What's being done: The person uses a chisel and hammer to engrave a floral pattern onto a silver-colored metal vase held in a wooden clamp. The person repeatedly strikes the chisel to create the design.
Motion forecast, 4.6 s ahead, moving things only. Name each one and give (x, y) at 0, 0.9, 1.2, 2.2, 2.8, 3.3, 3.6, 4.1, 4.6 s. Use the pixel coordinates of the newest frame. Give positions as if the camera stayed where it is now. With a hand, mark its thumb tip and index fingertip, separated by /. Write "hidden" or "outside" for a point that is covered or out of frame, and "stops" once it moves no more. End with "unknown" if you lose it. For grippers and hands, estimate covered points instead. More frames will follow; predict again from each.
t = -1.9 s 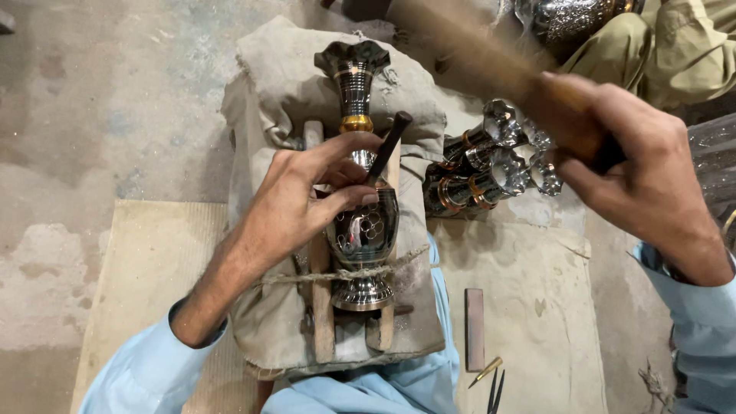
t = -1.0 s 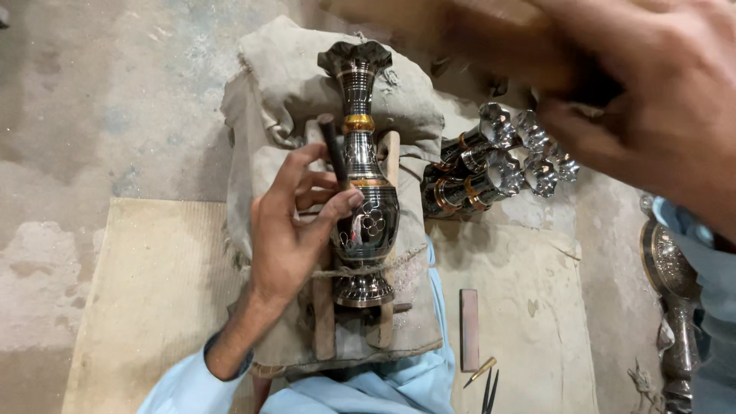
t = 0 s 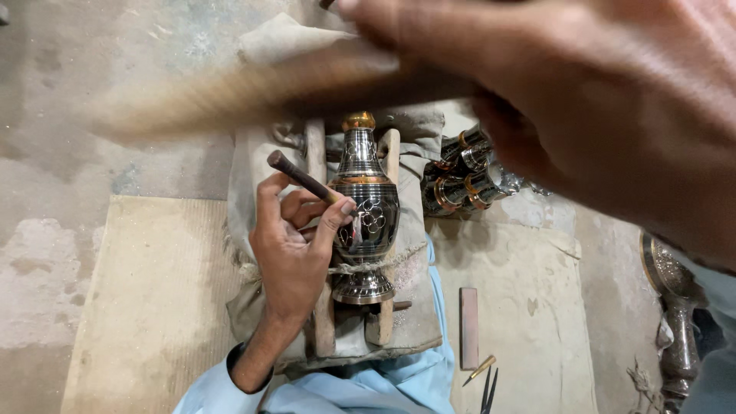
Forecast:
dark metal engraving chisel: (307, 182) (336, 164) (357, 162) (413, 213) (407, 208) (363, 156) (362, 161) (352, 162) (326, 170)
flat wooden mallet stick: (293, 86) (397, 100) (462, 59) (643, 228) (512, 246) (466, 171) (521, 92) (442, 102) (379, 99)
left hand: (343, 200)/(308, 172) (357, 198)/(332, 160) (364, 201)/(350, 153) (364, 221)/(418, 205) (367, 216)/(400, 198) (362, 199)/(359, 141) (353, 199)/(357, 150) (356, 202)/(346, 152) (349, 204)/(321, 162)
right hand: (460, 70)/(375, 10) (524, 105)/(458, 42) (546, 128)/(504, 48) (531, 222)/(554, 203) (531, 222)/(550, 199) (535, 204)/(513, 154) (589, 158)/(575, 81) (553, 125)/(501, 43) (493, 88)/(438, 52)

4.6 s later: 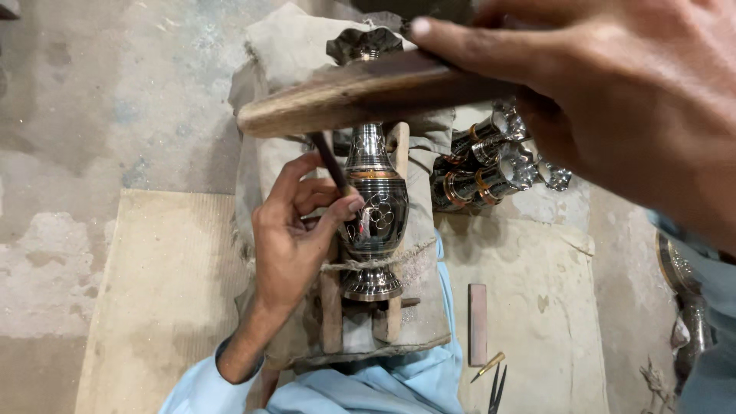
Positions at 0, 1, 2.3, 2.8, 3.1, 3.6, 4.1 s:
dark metal engraving chisel: (332, 166) (422, 185) (425, 217) (324, 163) (316, 174) (325, 167) (362, 166)
flat wooden mallet stick: (385, 92) (499, 128) (640, 298) (460, 169) (547, 64) (367, 77) (447, 94)
left hand: (355, 200)/(327, 158) (386, 218)/(421, 176) (370, 221)/(416, 203) (354, 199)/(322, 161) (348, 205)/(312, 165) (355, 201)/(320, 161) (366, 201)/(355, 150)
right hand: (504, 79)/(447, 43) (525, 218)/(569, 164) (544, 244)/(568, 239) (537, 208)/(513, 157) (548, 142)/(540, 62) (500, 125)/(464, 68) (552, 136)/(525, 37)

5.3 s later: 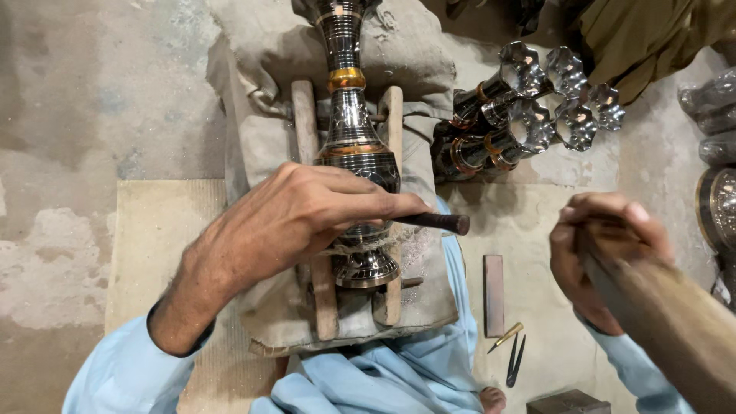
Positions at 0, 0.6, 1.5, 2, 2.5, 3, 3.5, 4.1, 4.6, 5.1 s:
dark metal engraving chisel: (423, 220) (297, 156) (285, 163) (308, 174) (419, 187) (428, 213) (417, 196) (332, 153) (325, 163) (344, 161)
flat wooden mallet stick: (661, 316) (457, 139) (237, 65) (351, 104) (445, 165) (630, 251) (497, 190) (457, 148) (411, 98) (397, 97)
left hand: (362, 228)/(414, 209) (331, 194)/(292, 146) (326, 191)/(279, 155) (334, 197)/(301, 164) (372, 213)/(423, 173) (377, 211)/(424, 195) (370, 215)/(410, 183) (347, 190)/(325, 138) (346, 193)/(316, 143) (354, 197)/(336, 142)
right hand: (557, 203)/(582, 190) (553, 169)/(514, 112) (421, 84)/(407, 47) (455, 90)/(414, 23) (514, 211)/(505, 162) (539, 210)/(566, 196) (537, 199)/(552, 175) (538, 190)/(510, 137) (575, 119)/(558, 73) (554, 109)/(487, 31)

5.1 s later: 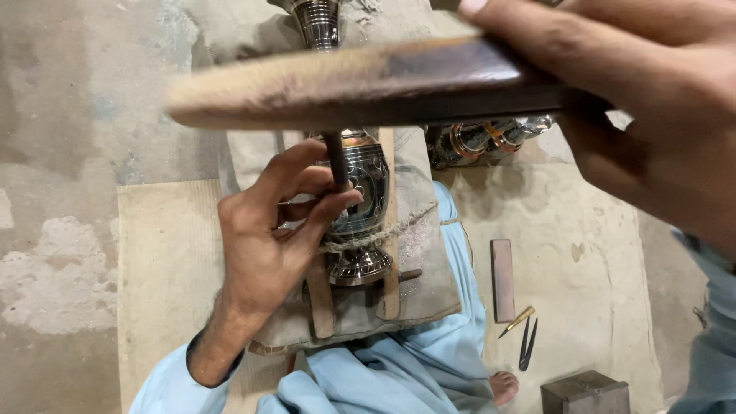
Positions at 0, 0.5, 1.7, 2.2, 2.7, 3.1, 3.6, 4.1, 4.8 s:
dark metal engraving chisel: (336, 159) (370, 166) (407, 173) (406, 185) (367, 167) (335, 162) (344, 157) (382, 165) (408, 195)
flat wooden mallet stick: (379, 87) (407, 99) (465, 186) (501, 161) (477, 130) (483, 60) (381, 55) (537, 107) (489, 178)
left hand: (350, 195)/(324, 139) (352, 198)/(360, 148) (375, 205)/(405, 159) (372, 210)/(410, 166) (358, 192)/(370, 146) (355, 198)/(331, 146) (358, 195)/(334, 140) (365, 204)/(373, 147) (366, 225)/(407, 180)
right hand: (558, 85)/(470, 3) (558, 143)/(530, 56) (515, 229)/(511, 176) (566, 177)/(577, 129) (565, 170)/(548, 99) (569, 137)/(566, 63) (571, 127)/(549, 40) (547, 161)/(540, 112) (505, 211)/(516, 188)

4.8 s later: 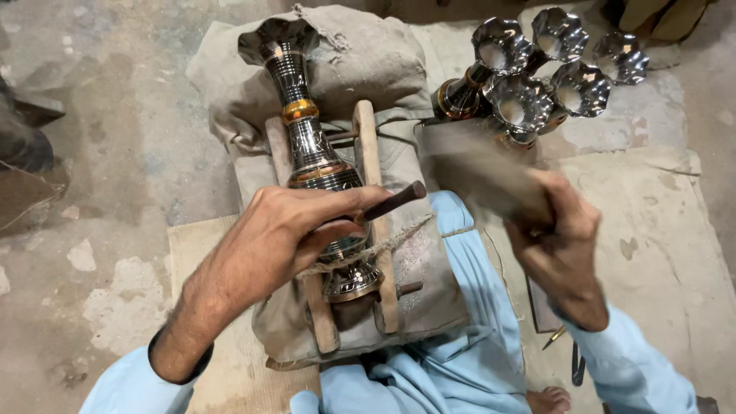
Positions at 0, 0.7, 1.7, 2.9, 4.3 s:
dark metal engraving chisel: (389, 204) (398, 211) (411, 214) (330, 172) (295, 182)
flat wooden mallet stick: (489, 175) (466, 179) (595, 213) (389, 57) (267, 92)
left hand: (353, 236)/(384, 189) (356, 236)/(397, 199) (356, 218)/(408, 196) (332, 210)/(322, 159) (325, 206)/(286, 175)
right hand: (513, 207)/(516, 183) (487, 245)/(510, 202) (486, 246)/(507, 218) (480, 125)/(461, 51) (426, 104)/(371, 33)

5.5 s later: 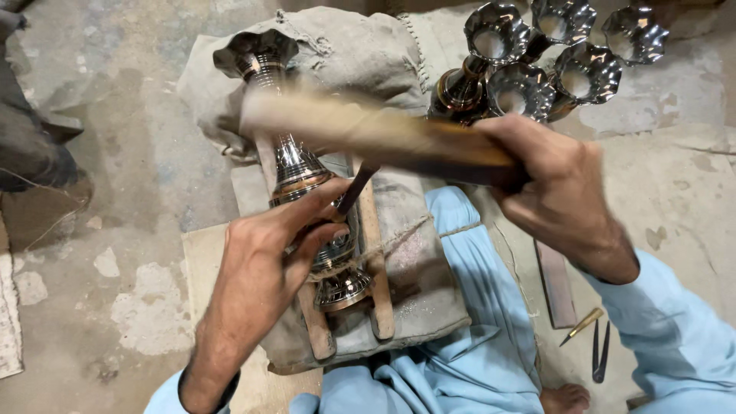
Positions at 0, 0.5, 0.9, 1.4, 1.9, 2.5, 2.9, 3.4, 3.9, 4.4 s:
dark metal engraving chisel: (355, 189) (364, 195) (386, 212) (398, 225) (378, 219) (350, 211) (371, 188) (384, 190) (399, 204) (373, 164)
flat wooden mallet stick: (385, 138) (419, 157) (581, 124) (518, 225) (466, 239) (481, 197) (518, 148) (487, 183) (515, 198) (544, 79)
left hand: (337, 227)/(344, 176) (343, 232)/(355, 175) (351, 244)/(378, 195) (339, 245)/(388, 207) (340, 254)/(383, 237) (323, 227)/(338, 191) (345, 225)/(369, 169) (349, 219)/(385, 178) (350, 218)/(394, 186) (343, 207)/(359, 156)
right hand: (483, 171)/(479, 135) (504, 194)/(491, 153) (495, 212)/(498, 197) (497, 228)/(506, 206) (503, 245)/(511, 222) (499, 244)/(509, 206) (472, 249)/(496, 207) (500, 241)/(524, 196) (496, 237)/(518, 204) (509, 188)/(523, 118)

